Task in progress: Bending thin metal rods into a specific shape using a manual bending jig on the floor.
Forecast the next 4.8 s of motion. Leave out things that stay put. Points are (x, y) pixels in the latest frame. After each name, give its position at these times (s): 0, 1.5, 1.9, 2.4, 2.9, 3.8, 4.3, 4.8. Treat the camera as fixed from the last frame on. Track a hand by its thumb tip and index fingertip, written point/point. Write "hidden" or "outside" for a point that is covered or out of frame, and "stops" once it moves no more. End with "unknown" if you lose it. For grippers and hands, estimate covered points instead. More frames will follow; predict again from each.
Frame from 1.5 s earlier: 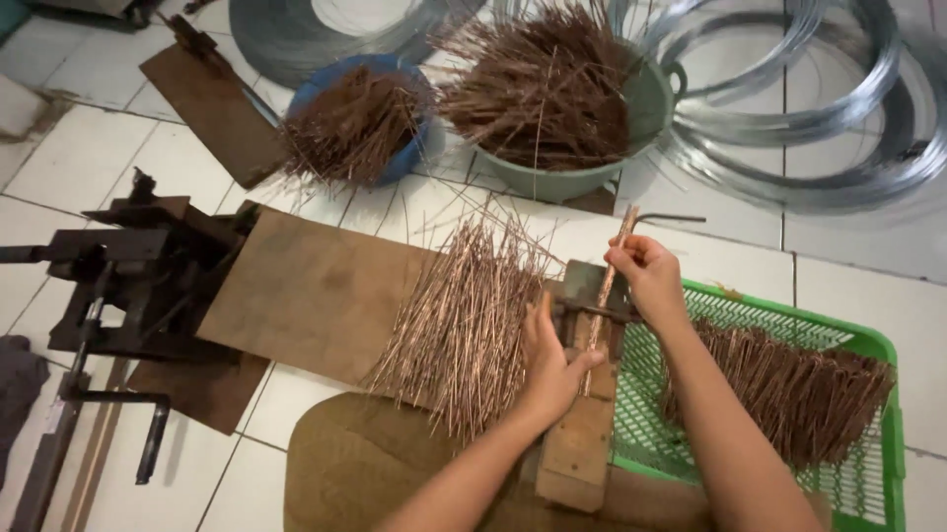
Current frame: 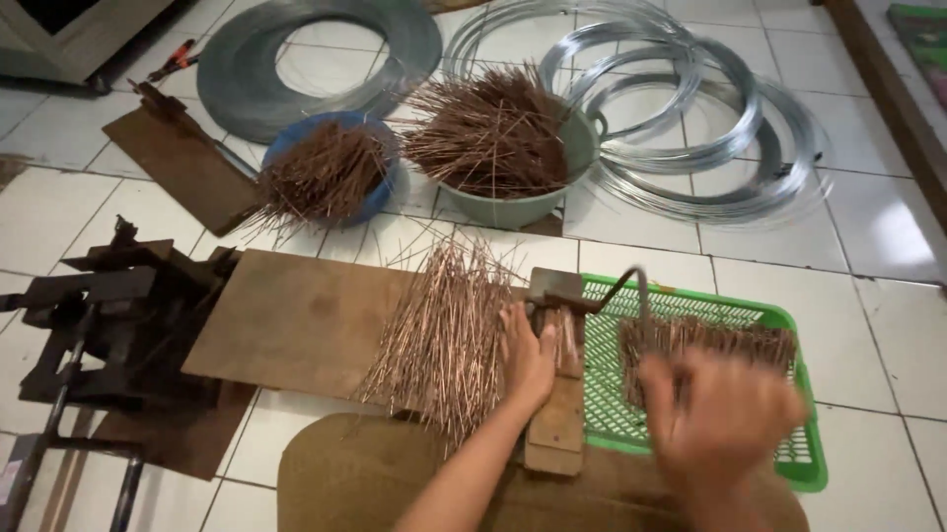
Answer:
L-shaped metal jig lever: (642, 296) (585, 242) stops
small bundle of copper rods: (562, 337) (557, 334) (562, 338) (575, 347) (561, 303) (506, 292) (553, 364) (551, 387)
left hand: (550, 324)/(516, 301) (565, 329)/(501, 304) (569, 326)/(519, 288) (577, 332)/(559, 296) (546, 339)/(529, 293) (485, 285)/(477, 269) (508, 314)/(520, 303) (495, 327)/(519, 341)
right hand: (649, 358)/(684, 363) (586, 234)/(592, 222) (602, 315)/(601, 328) (579, 385)/(580, 380) (558, 328)/(561, 331) (528, 324)/(532, 317) (656, 372)/(619, 348) (568, 420)/(567, 400)

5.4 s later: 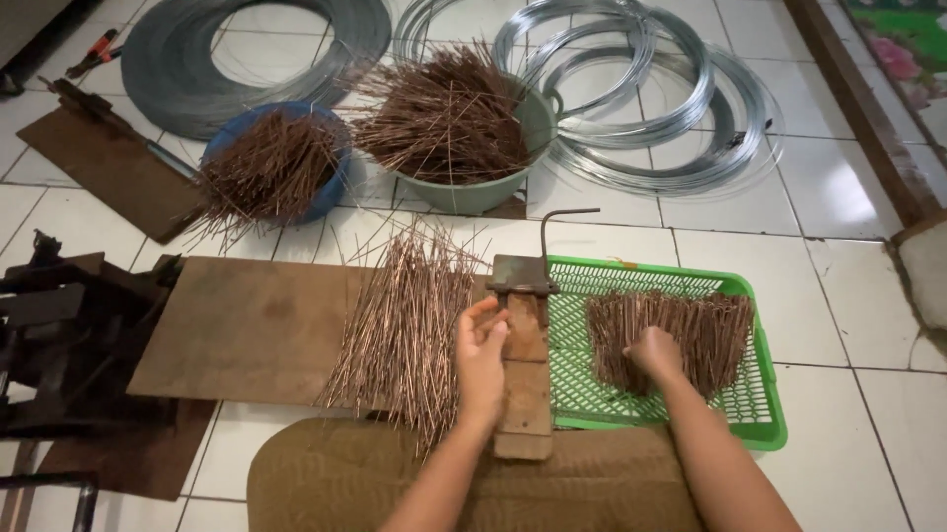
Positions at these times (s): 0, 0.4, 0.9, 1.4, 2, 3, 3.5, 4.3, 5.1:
small bundle of copper rods: hidden hidden hidden hidden hidden (359, 312) (365, 318) (446, 273) (503, 258)
left hand: (504, 327)/(491, 303) (386, 343)/(385, 314) (423, 350)/(394, 322) (384, 340)/(378, 334) (385, 331)/(372, 327) (374, 320)/(346, 320) (378, 324)/(373, 347) (477, 285)/(487, 285) (521, 283)/(534, 271)
right hand: (625, 351)/(633, 353) (627, 340)/(630, 325) (576, 373)/(625, 307) (582, 394)/(624, 309) (583, 386)/(608, 307) (576, 367)/(589, 312) (571, 360)/(575, 319) (569, 360)/(565, 334) (527, 322)/(519, 308)

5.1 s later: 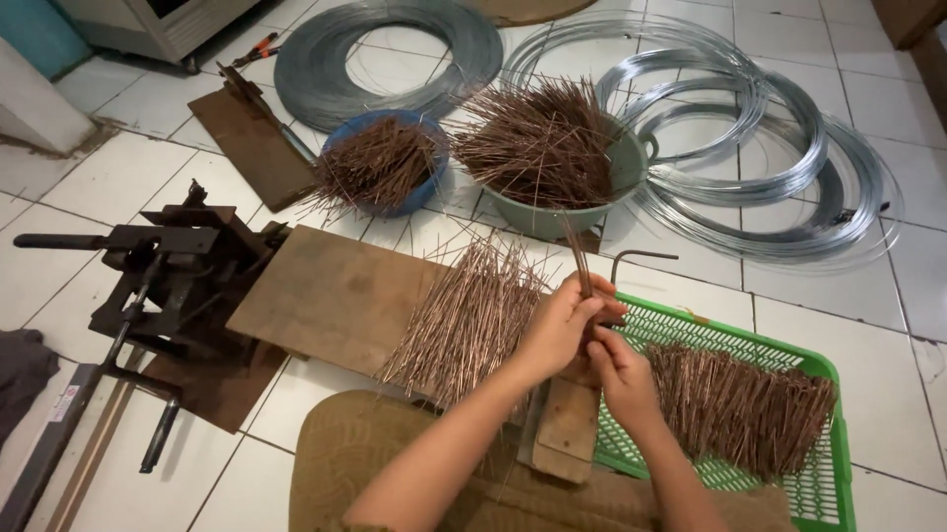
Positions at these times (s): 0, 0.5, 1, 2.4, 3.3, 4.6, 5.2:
small bundle of copper rods: (583, 278) (609, 319) (624, 304) (621, 238) (595, 302) (593, 300) (594, 293)
left hand: (601, 302)/(615, 293) (625, 320)/(635, 299) (626, 321)/(640, 314) (634, 235)/(625, 228) (608, 296)/(601, 294) (594, 348)/(555, 296) (593, 348)/(556, 312)
right hand: (593, 346)/(586, 332) (590, 379)/(591, 372) (599, 359)/(592, 354) (598, 273)/(601, 272) (593, 263)/(592, 266) (591, 268)/(591, 270) (589, 269)/(586, 266)

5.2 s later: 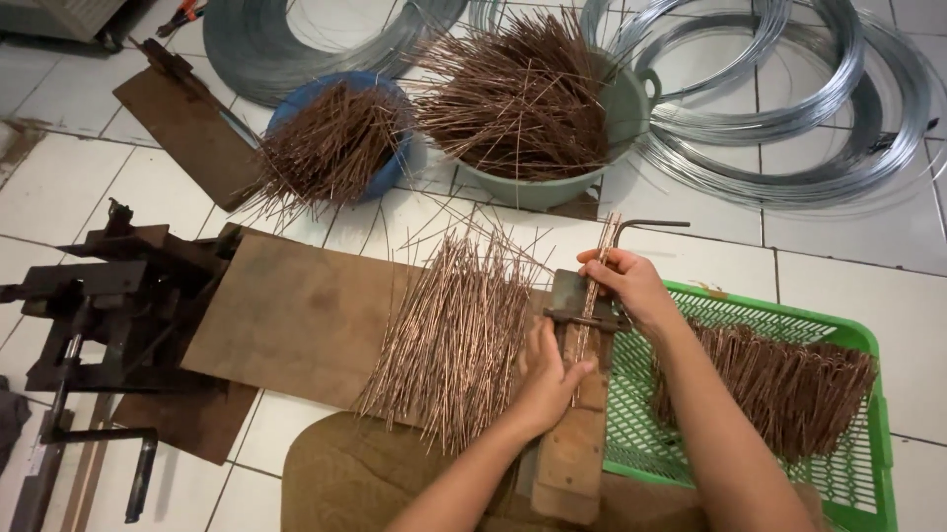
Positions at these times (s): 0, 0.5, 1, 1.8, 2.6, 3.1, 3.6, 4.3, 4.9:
L-shaped metal jig lever: (623, 228) (619, 232) (663, 196) (649, 435) (637, 199) (621, 232) stops
small bundle of copper rods: (592, 296) (587, 295) (580, 331) (576, 388) (572, 372) (580, 365) (600, 363) (599, 355) (609, 276)
left hand: (594, 370)/(548, 323) (585, 356)/(538, 318) (573, 349)/(542, 311) (578, 357)/(552, 322) (579, 353)/(523, 309) (585, 351)/(554, 300) (616, 370)/(591, 312) (607, 351)/(571, 305) (624, 369)/(596, 315)
right hand: (584, 265)/(580, 259) (607, 243)/(632, 219) (690, 147)/(742, 158) outside/(631, 528) (652, 171)/(657, 168) (641, 261)/(648, 246) (593, 409)/(610, 415) (605, 394)/(599, 399) (603, 320)/(597, 316)

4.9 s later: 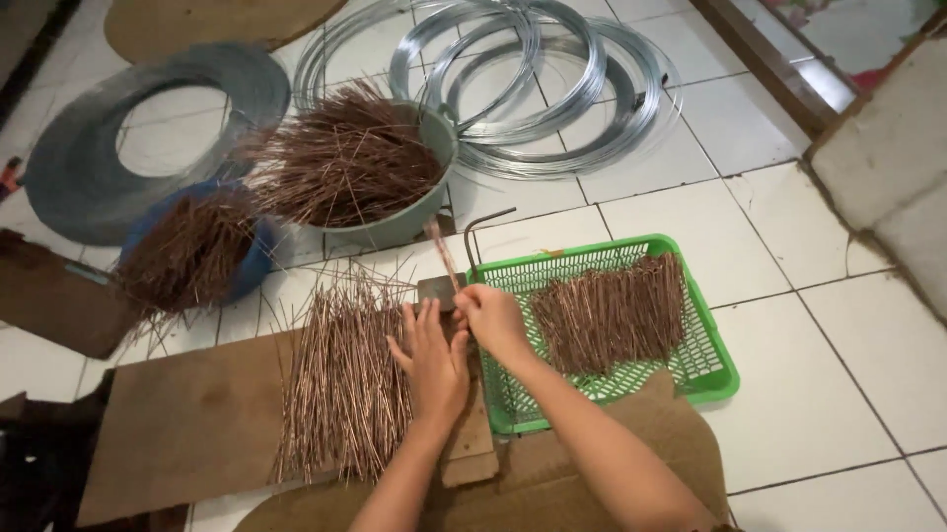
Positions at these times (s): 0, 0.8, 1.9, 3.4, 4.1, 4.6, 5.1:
small bundle of copper rods: (448, 269) (535, 313) (540, 311) hidden hidden hidden hidden
small bundle of copper rods: hidden hidden hidden hidden hidden (307, 407) (352, 311)
left hand: (467, 332)/(441, 302) (516, 313)/(527, 316) (535, 326)/(521, 310) (386, 375)/(368, 379) (364, 393)/(366, 390) (307, 436)/(326, 445) (375, 322)/(394, 327)
right hand: (456, 305)/(456, 305) (545, 317)/(554, 316) (539, 302)/(551, 296) (441, 367)/(434, 358) (413, 393)/(406, 386) (408, 400)/(404, 390) (471, 336)/(462, 328)

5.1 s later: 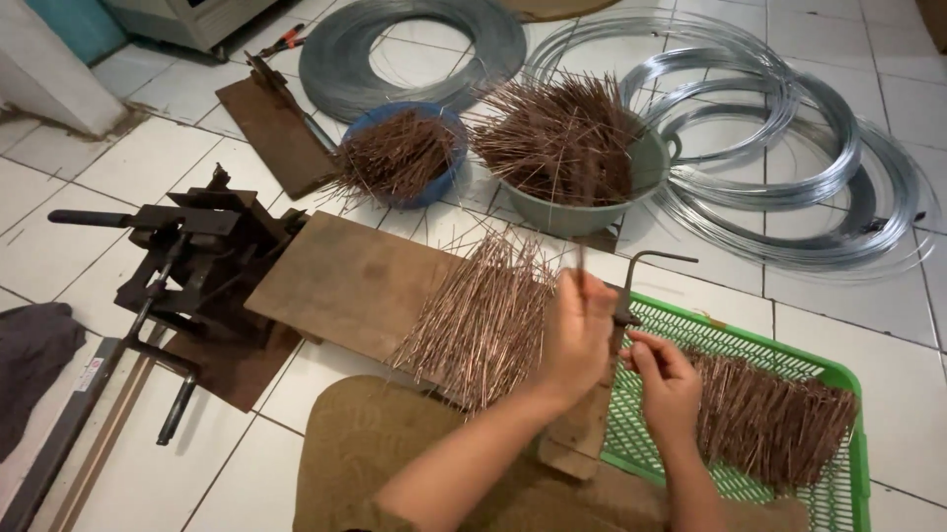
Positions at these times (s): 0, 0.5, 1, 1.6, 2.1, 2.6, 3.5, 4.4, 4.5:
small bundle of copper rods: (582, 266) (612, 283) (621, 301) (608, 289) (583, 312) (596, 291) (626, 308) (647, 228) (645, 232)
left hand: (602, 286)/(605, 300) (634, 335)/(622, 324) (651, 341)/(632, 337) (623, 307)/(628, 310) (586, 297)/(592, 287) (612, 308)/(630, 301) (641, 319)/(646, 302) (666, 224)/(662, 219) (664, 227)/(661, 223)
right hand: (636, 349)/(627, 337) (626, 343)/(605, 335) (632, 350)/(601, 349) (597, 360)/(587, 338) (612, 354)/(601, 348) (593, 352)/(582, 342) (610, 346)/(606, 335) (621, 265)/(618, 267) (620, 266)/(617, 267)

